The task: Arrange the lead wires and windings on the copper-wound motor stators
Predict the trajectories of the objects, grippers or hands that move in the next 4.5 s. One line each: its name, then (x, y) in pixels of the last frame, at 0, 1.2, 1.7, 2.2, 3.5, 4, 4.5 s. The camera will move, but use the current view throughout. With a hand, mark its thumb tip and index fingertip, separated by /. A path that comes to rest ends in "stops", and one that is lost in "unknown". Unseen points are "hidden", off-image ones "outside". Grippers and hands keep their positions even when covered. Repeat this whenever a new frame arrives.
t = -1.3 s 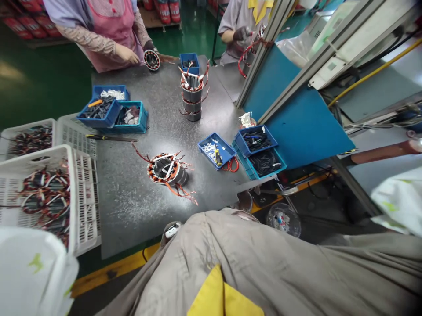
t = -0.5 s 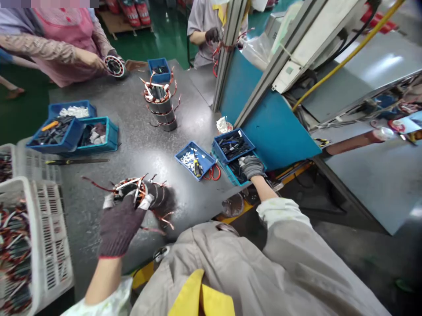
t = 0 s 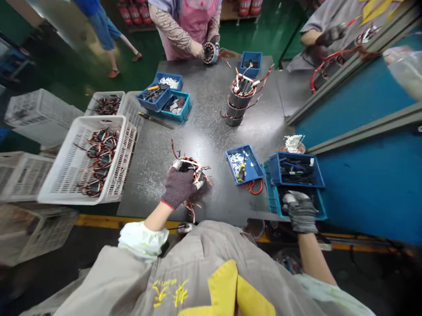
copper-wound motor stator: (187, 173) (193, 177) (177, 172) hidden (187, 176) (186, 178) (177, 173)
left hand: (200, 182)/(194, 176) (191, 166)/(194, 162) (191, 162)/(194, 158) unknown
right hand: (285, 191)/(282, 192) (206, 162)/(203, 162) (218, 176)/(215, 174) (311, 171)/(310, 169) (213, 169)/(211, 167) (206, 162)/(206, 166) (291, 169)/(291, 168)

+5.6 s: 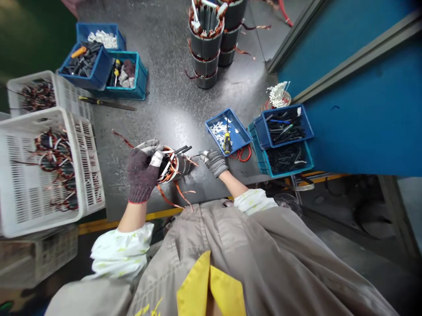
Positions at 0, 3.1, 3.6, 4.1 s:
copper-wound motor stator: (165, 165) (146, 179) (142, 177) (125, 172)
copper-wound motor stator: (179, 167) hidden hidden (167, 170)
left hand: (158, 154)/(160, 150) (155, 168)/(144, 160) (174, 176)/(172, 172) (146, 170)/(142, 166)
right hand: (200, 157)/(198, 155) (132, 147)/(151, 151) (153, 117)/(163, 122) (172, 176)/(176, 172)

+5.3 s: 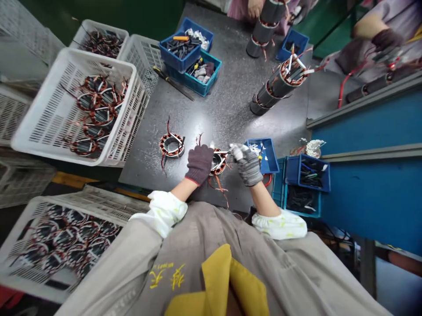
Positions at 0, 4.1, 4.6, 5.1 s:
copper-wound motor stator: (216, 162) (195, 129) stops
left hand: (208, 158)/(209, 149) (204, 164)/(198, 163) (205, 170)/(200, 169) (216, 162)/(216, 161)
right hand: (234, 149)/(229, 150) (223, 152)/(222, 156) (212, 152)/(214, 156) (214, 148)/(214, 151)

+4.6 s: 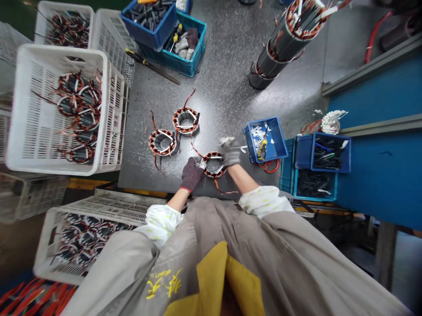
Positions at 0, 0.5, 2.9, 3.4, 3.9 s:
copper-wound motor stator: (187, 121) (187, 121) (187, 121) (187, 121) (198, 110)
copper-wound motor stator: (213, 164) (217, 163) (160, 151) (149, 139) (149, 139)
left hand: (203, 164)/(199, 164) (214, 155)/(214, 153) (155, 141)/(155, 129) (188, 133)/(187, 120) (243, 126)/(247, 113)
right hand: (208, 145)/(211, 148) (210, 139)/(211, 142) (213, 130)/(216, 129) (270, 134)/(268, 134) (276, 143)/(276, 139)

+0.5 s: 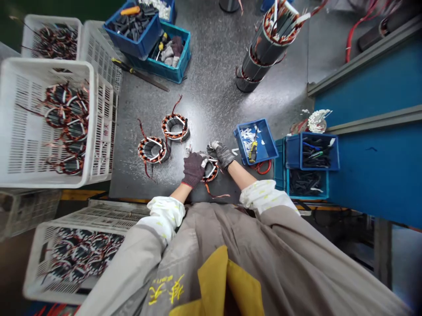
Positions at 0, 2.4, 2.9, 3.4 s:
copper-wound motor stator: (175, 128) (175, 128) (175, 128) (183, 118)
copper-wound motor stator: (208, 169) (150, 159) (138, 147) (138, 147)
left hand: (205, 160)/(206, 158) (145, 149)/(145, 137) (177, 139)/(176, 127) (230, 131)/(233, 118)
right hand: (200, 145)/(202, 147) (203, 135)/(206, 135) (259, 137)/(257, 138) (265, 146)/(265, 142)

